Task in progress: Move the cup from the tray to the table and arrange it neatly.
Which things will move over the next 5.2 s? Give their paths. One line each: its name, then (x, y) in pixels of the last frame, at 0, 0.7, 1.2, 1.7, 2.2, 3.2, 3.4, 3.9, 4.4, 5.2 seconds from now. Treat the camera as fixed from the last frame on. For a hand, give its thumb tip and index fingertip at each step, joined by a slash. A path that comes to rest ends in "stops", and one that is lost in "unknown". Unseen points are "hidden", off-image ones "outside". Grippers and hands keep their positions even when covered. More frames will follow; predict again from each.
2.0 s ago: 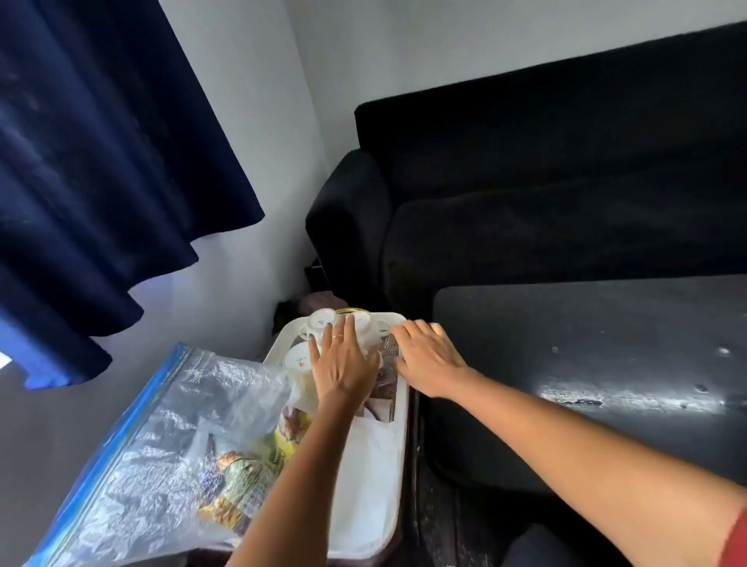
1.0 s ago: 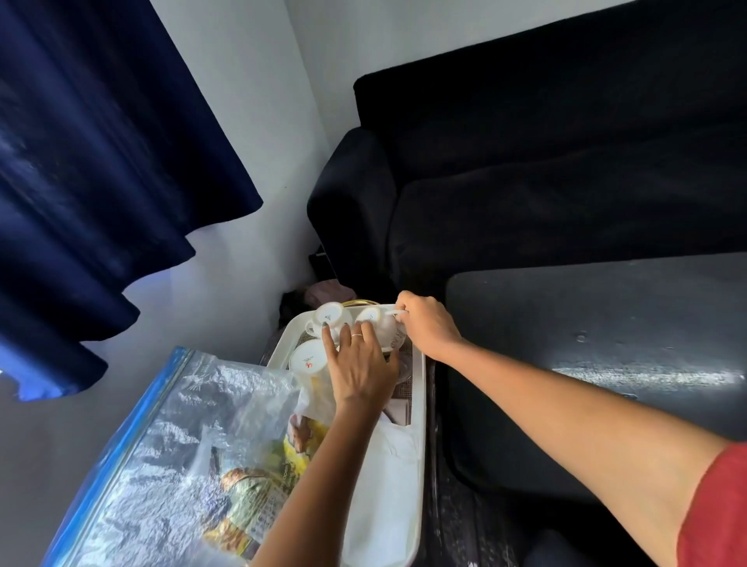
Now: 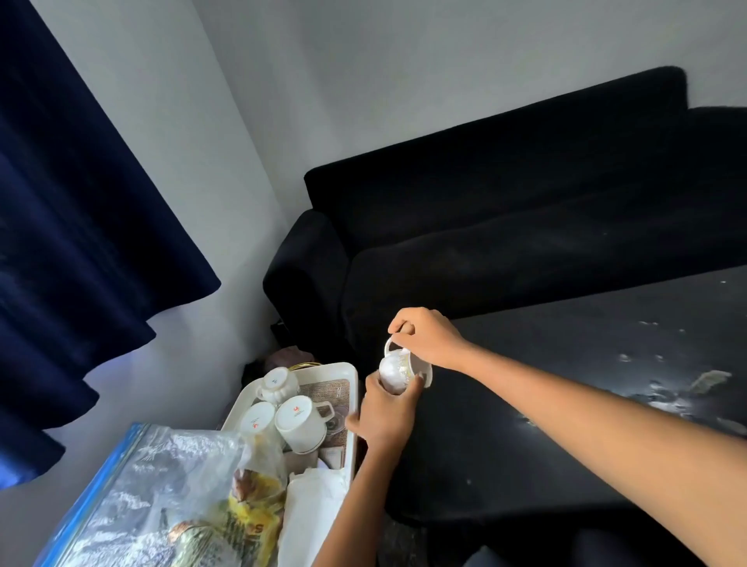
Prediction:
small patterned teacup: (404, 371) (442, 393) (478, 408) (490, 410) (487, 394) stops
wide patterned teacup: (278, 385) (278, 385) (278, 385) (278, 385) (278, 385) (278, 385) (278, 385) (278, 385) (282, 379) (301, 346)
left hand: (418, 370)/(393, 374) (442, 400)/(455, 397) (485, 423)/(489, 417) (504, 431)/(489, 410) (499, 423)/(468, 397) (440, 449)/(433, 420) (373, 431)/(367, 402) (302, 398)/(276, 378) (289, 379)/(258, 377) (312, 342)/(283, 344)
right hand: (398, 334)/(390, 334) (442, 426)/(458, 384) (475, 417)/(488, 408) (488, 419)/(493, 403) (480, 411)/(494, 384) (459, 459)/(450, 438) (406, 433)/(398, 415) (304, 393)/(295, 383) (291, 381)/(295, 375) (314, 361)/(311, 337)

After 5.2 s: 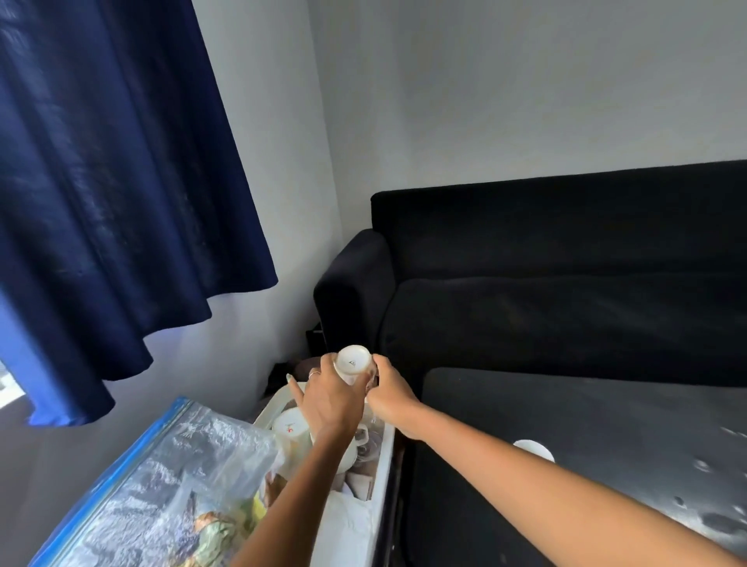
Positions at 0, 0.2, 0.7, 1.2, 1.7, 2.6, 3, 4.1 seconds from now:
wide patterned teacup: (354, 364) (377, 366) (436, 395) (480, 396) (508, 416) (628, 502) (595, 482) (589, 481)
left hand: (368, 362)/(336, 357) (389, 363)/(358, 362) (427, 384)/(428, 404) (463, 396)/(487, 424) (534, 450)/(505, 398) (629, 536)/(642, 495) (624, 544)/(588, 480) outside/(532, 537)
right hand: (366, 382)/(366, 357) (396, 390)/(397, 349) (460, 393)/(472, 372) (483, 383)/(490, 384) (488, 434)/(504, 391) (598, 508)/(656, 488) (577, 487)/(626, 471) (544, 564)/(547, 533)

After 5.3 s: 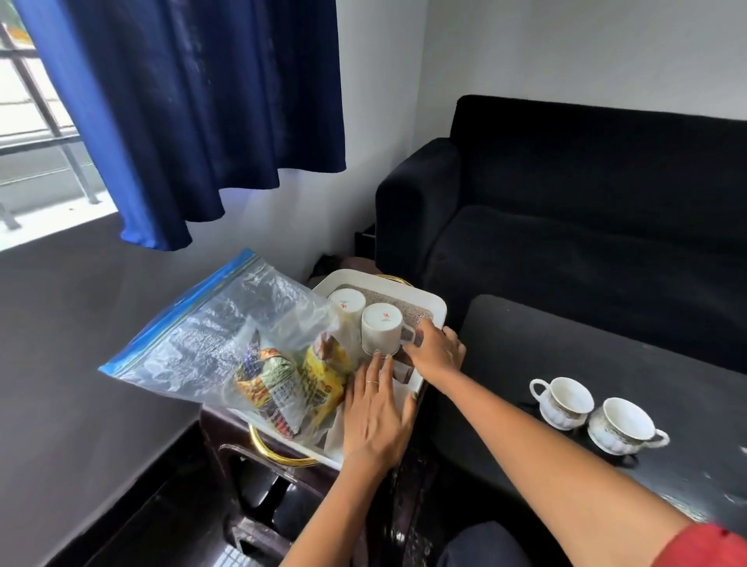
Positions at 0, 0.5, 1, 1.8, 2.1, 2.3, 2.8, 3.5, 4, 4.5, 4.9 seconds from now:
plain white mug: (382, 329) (387, 340) (409, 358) (449, 356) (516, 395) (564, 427) (580, 457) (565, 448) stops
left hand: (408, 385)/(384, 347) (414, 384)/(377, 337) (440, 368)/(382, 319) (448, 354)/(455, 356) (524, 403)/(531, 400) (561, 440)/(582, 432) (596, 494)/(565, 451) (570, 494)/(530, 449) (502, 424)/(485, 391) (417, 371)/(394, 332) (396, 363)/(359, 316)
right hand: (407, 339)/(414, 338) (414, 336)/(420, 344) (409, 322)/(415, 323) (427, 392)/(465, 350) (481, 406)/(524, 392) (523, 427)/(571, 417) (546, 462)/(590, 450) (542, 479)/(599, 457) (549, 476)/(569, 444) (429, 358)/(422, 345) (357, 319)/(343, 279)

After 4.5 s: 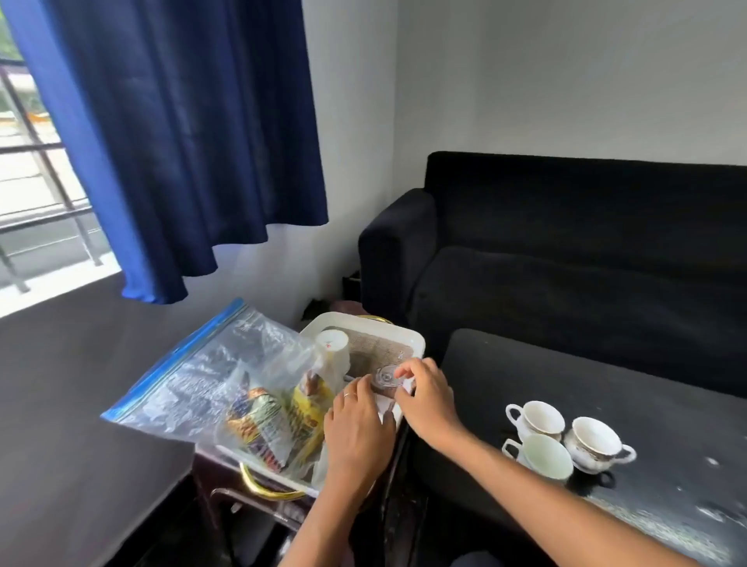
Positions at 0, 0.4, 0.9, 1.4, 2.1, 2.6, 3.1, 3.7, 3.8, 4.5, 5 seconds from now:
plain white mug: (333, 351) (333, 351) (341, 358) (369, 357) (369, 364) (392, 366) (497, 414) (617, 484) (620, 488) (595, 493) (591, 496)
left hand: (388, 400)/(367, 367) (369, 395)/(335, 354) (368, 406)/(333, 370) (377, 396)/(355, 363) (368, 361)/(333, 369) (411, 385)/(369, 346) (522, 448)/(474, 382) (630, 529)/(633, 469) (635, 534)/(638, 476) (612, 535)/(619, 489) (587, 541)/(551, 501)
right hand: (400, 388)/(393, 377) (336, 359)/(322, 323) (342, 380)/(334, 345) (354, 373)/(380, 338) (362, 377)/(375, 357) (385, 399)/(408, 344) (501, 444)/(532, 389) (596, 499)/(663, 477) (597, 504)/(666, 485) (584, 506)/(632, 494) (622, 553)/(658, 503)

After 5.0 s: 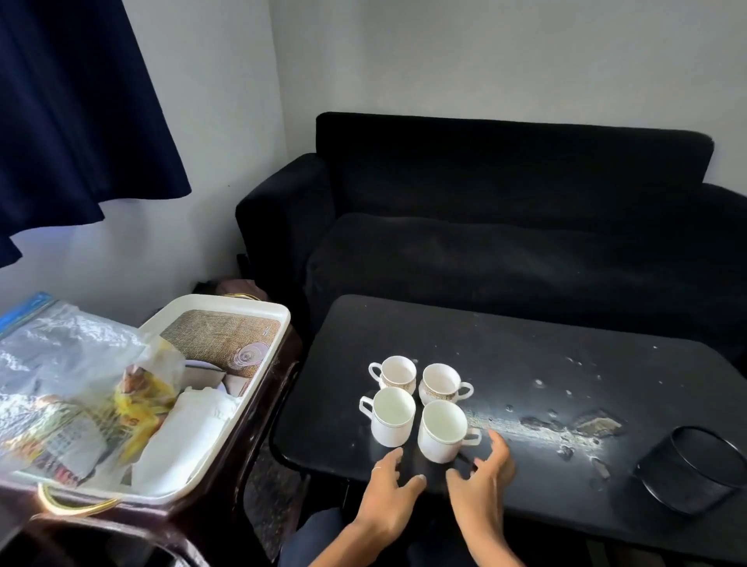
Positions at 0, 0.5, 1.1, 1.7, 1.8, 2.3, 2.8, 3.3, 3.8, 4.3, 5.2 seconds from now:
small patterned teacup: (398, 374) (398, 374) (398, 374) (399, 351) (400, 345) (410, 322) (412, 315) stops
wide patterned teacup: (440, 383) (440, 383) (440, 383) (440, 383) (440, 383) (440, 383) (440, 383) (440, 383) (438, 383) (438, 363) (442, 322)
left hand: (423, 477)/(402, 446) (356, 431)/(354, 414) (364, 372)/(377, 376) (387, 349)/(392, 347) (388, 355)/(394, 337) (405, 346)/(397, 319) (409, 339)/(395, 318) (414, 348)/(409, 343) (427, 350)/(439, 369) (434, 337)/(446, 355) (424, 336)/(405, 322)
right hand: (455, 479)/(486, 430) (432, 408)/(429, 389) (390, 369)/(403, 347) (392, 348)/(403, 326) (394, 342)/(404, 321) (404, 319)/(414, 303) (407, 314)/(428, 296) (437, 342)/(434, 343) (445, 405)/(448, 384) (437, 388)/(445, 365) (442, 333)/(449, 321)

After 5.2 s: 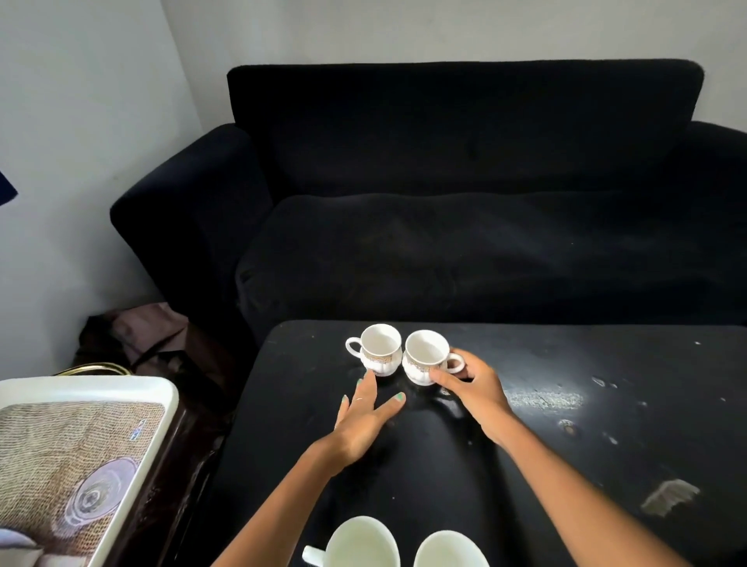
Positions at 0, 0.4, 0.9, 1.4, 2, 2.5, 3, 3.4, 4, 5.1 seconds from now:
plain white mug: (361, 545) (361, 545) (361, 545) (361, 545) outside (360, 561) (363, 471) (371, 413) (377, 392) (379, 442)
left hand: (403, 391)/(372, 363) (405, 391)/(373, 364) (360, 408)/(363, 395) (314, 539)/(317, 512) outside outside/(339, 557) (384, 551)/(342, 477) (384, 482)/(352, 426) (389, 461)/(360, 409) outside
right hand: (428, 375)/(435, 353) (429, 369)/(435, 345) (461, 393)/(467, 383) (391, 561)/(395, 523) outside outside/(364, 558) (385, 552)/(365, 459) (389, 474)/(374, 404) (382, 448)/(383, 383) outside

